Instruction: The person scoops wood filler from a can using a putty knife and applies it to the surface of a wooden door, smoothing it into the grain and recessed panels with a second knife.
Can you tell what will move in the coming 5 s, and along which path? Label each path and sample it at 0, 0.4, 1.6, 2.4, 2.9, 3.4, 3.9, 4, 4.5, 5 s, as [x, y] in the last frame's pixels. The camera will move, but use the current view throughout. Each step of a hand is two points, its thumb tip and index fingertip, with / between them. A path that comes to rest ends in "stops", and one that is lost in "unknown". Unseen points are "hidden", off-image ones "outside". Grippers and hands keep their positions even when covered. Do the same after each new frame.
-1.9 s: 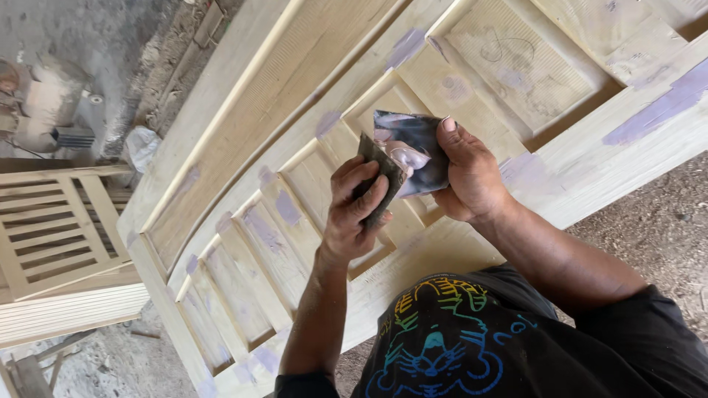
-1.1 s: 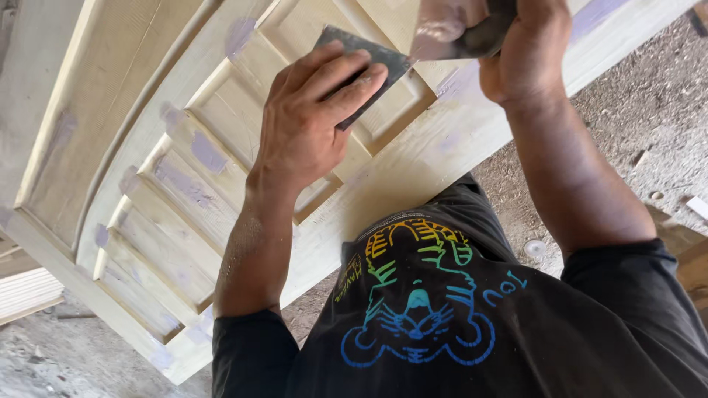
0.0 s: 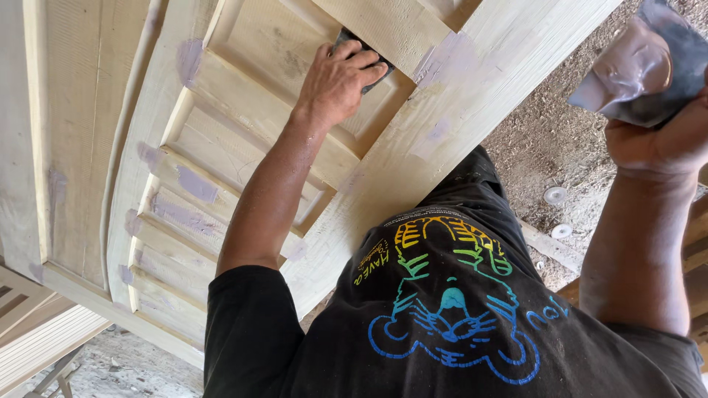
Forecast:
small dark metal scraper blade: [366, 57] hidden [398, 102] [403, 118] [400, 171] [316, 260] [279, 333] [265, 353] [186, 379] [178, 327]
wide metal scraper blade with pink filler: [644, 69] [626, 61] [597, 35] [604, 94] [588, 84] [359, 182] [287, 275] [279, 301] [201, 330] [214, 282]
left hand: [357, 80]/[381, 67] [350, 90]/[361, 92] [389, 120]/[396, 105] [429, 138]/[415, 99] [413, 190]/[408, 159] [325, 271]/[305, 249] [286, 342]/[273, 325] [272, 354]/[255, 342] [200, 379]/[180, 385] [192, 343]/[189, 332]
right hand: [691, 43]/[666, 89] [675, 41]/[643, 76] [678, 3]/[610, 20] [693, 68]/[626, 67] [676, 56]/[605, 65] [356, 147]/[337, 156] [281, 261]/[273, 260] [265, 287]/[258, 285] [175, 316]/[186, 323] [192, 255]/[198, 272]

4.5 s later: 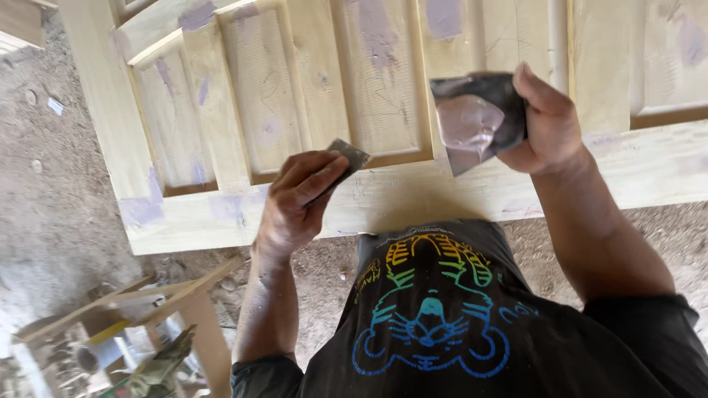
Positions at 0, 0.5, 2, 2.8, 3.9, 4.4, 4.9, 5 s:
small dark metal scraper blade: [344, 164] [421, 95] [349, 12] [384, 80] [403, 55] outside [351, 5] [351, 23]
wide metal scraper blade with pink filler: [478, 119] [464, 99] [458, 111] [453, 95] [486, 16] [523, 36] [515, 36] [515, 38]
left hand: [342, 182]/[348, 161] [412, 129]/[442, 111] [340, 42]/[364, 7] [371, 93]/[390, 64] [390, 65]/[416, 46] [347, 3]/outside [350, 33]/outside [353, 48]/[366, 10]
right hand: [522, 67]/[458, 97] [490, 48]/[449, 73] [493, 106]/[466, 102] [492, 75]/[458, 73] outside/[508, 6] [577, 31]/[543, 27] [570, 29]/[537, 23] [571, 32]/[536, 35]

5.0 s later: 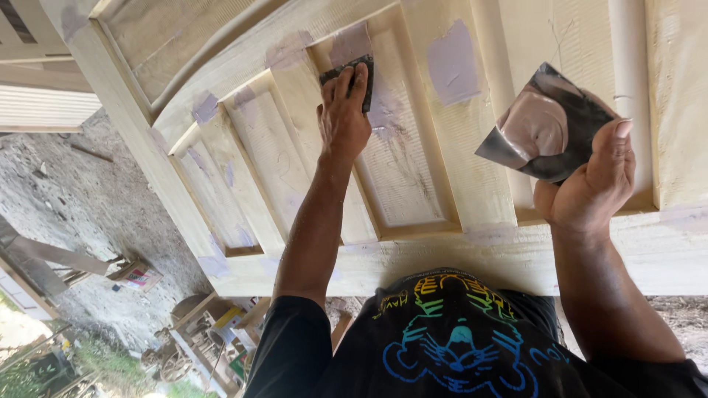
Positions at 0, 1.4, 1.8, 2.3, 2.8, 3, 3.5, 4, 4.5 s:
small dark metal scraper blade: [350, 82] [347, 64] [374, 118] [385, 287] [303, 268] [301, 279] [249, 313] [198, 322] [133, 277]
wide metal scraper blade with pink filler: [545, 126] [542, 145] [536, 153] [432, 222] [375, 279] [360, 319] [308, 364] [262, 348] [152, 311]
left hand: [358, 105]/[363, 65] [357, 92]/[357, 46] [377, 139]/[386, 107] [410, 314]/[385, 299] [317, 288]/[312, 269] [306, 289]/[302, 270] [254, 321]/[251, 307] [201, 329]/[196, 317] [133, 284]/[133, 271]
right hand: [632, 128]/[580, 116] [629, 147]/[570, 131] [618, 142]/[563, 128] [468, 205]/[430, 192] [396, 282]/[368, 262] [371, 330]/[352, 296] [323, 382]/[301, 355] [272, 357]/[260, 342] [151, 309]/[145, 297]

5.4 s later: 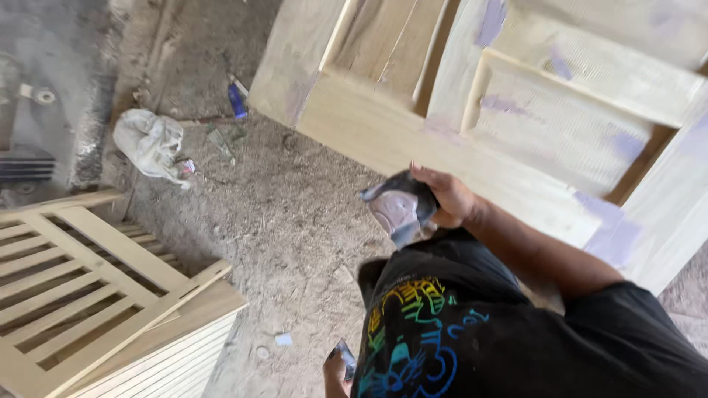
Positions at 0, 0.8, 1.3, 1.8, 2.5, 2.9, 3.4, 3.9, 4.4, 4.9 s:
small dark metal scraper blade: [343, 359] [189, 140] [187, 56] outside outside outside outside outside outside [363, 7]
wide metal scraper blade with pink filler: [399, 207] [266, 118] [305, 54] [273, 51] outside outside outside outside outside outside
left hand: [341, 332]/[342, 332] [192, 135]/[195, 131] [190, 54]/[197, 49] outside outside outside outside outside outside outside
right hand: [414, 166]/[391, 189] [295, 89]/[265, 93] [338, 47]/[319, 37] [284, 72]/[305, 46] outside outside outside [219, 6]/[261, 15] [211, 17]/[245, 18] outside

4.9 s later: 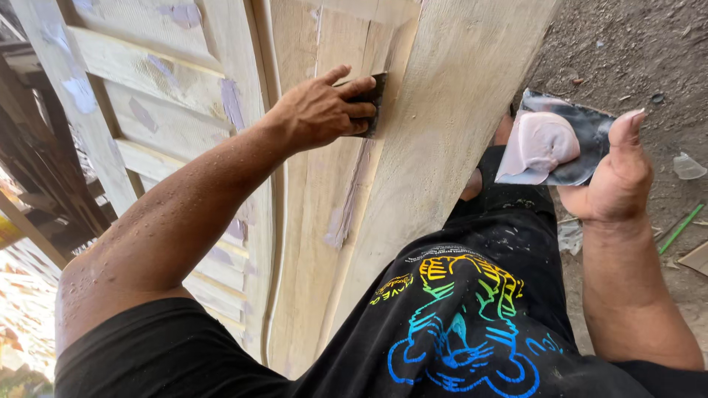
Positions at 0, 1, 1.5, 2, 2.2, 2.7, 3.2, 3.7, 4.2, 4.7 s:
small dark metal scraper blade: [366, 104] [284, 156] [294, 167] [364, 80] [374, 60] [381, 103] [355, 112] [361, 149] [357, 163] [256, 188]
wide metal scraper blade with pink filler: [554, 142] [471, 154] [489, 159] [531, 161] [545, 155] [567, 150] [556, 154] [535, 154] [515, 157] [468, 163]
left hand: [331, 128]/[368, 132] [268, 169]/[279, 160] [283, 190]/[270, 162] [359, 84]/[342, 61] [370, 69]/[355, 49] [367, 106]/[355, 91] [349, 116]/[336, 109] [350, 149]/[343, 145] [348, 166]/[337, 163] [287, 212]/[261, 199]
right hand: [640, 117]/[561, 114] [525, 109]/[460, 110] [555, 121]/[477, 111] [617, 125]/[528, 116] [641, 121]/[542, 113] [668, 110]/[567, 106] [653, 113]/[563, 113] [618, 108]/[527, 116] [583, 113]/[506, 124] [506, 113]/[456, 131]

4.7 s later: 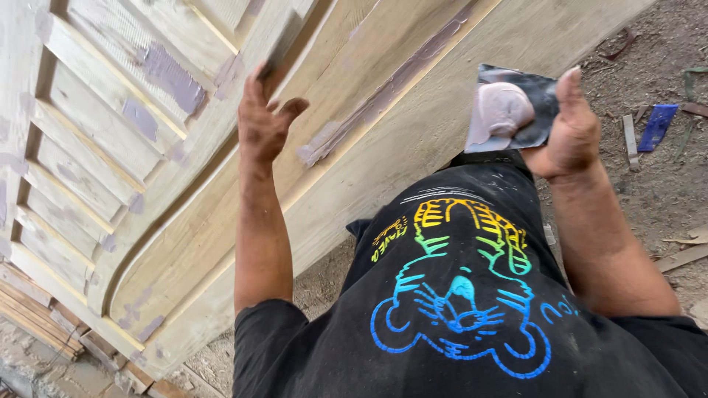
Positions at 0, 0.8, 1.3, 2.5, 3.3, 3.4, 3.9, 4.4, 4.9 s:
small dark metal scraper blade: [280, 46] [335, 81] [359, 96] [347, 116] [501, 51] [522, 3] [529, 1] [455, 76] [330, 84]
wide metal scraper blade with pink filler: [512, 109] [512, 221] [504, 254] [476, 211] outside outside outside outside [459, 42]
left hand: [300, 91]/[274, 65] [420, 11]/[435, 24] [352, 111]/[367, 105] [332, 127]/[348, 100] [490, 69]/[515, 35] [505, 40]/outside [544, 23]/outside [455, 91]/[453, 58] [329, 110]/[324, 77]
right hand: [582, 67]/[511, 81] [574, 231]/[522, 202] [553, 285]/[520, 242] [531, 206]/[487, 179] outside outside outside outside outside/[451, 2]

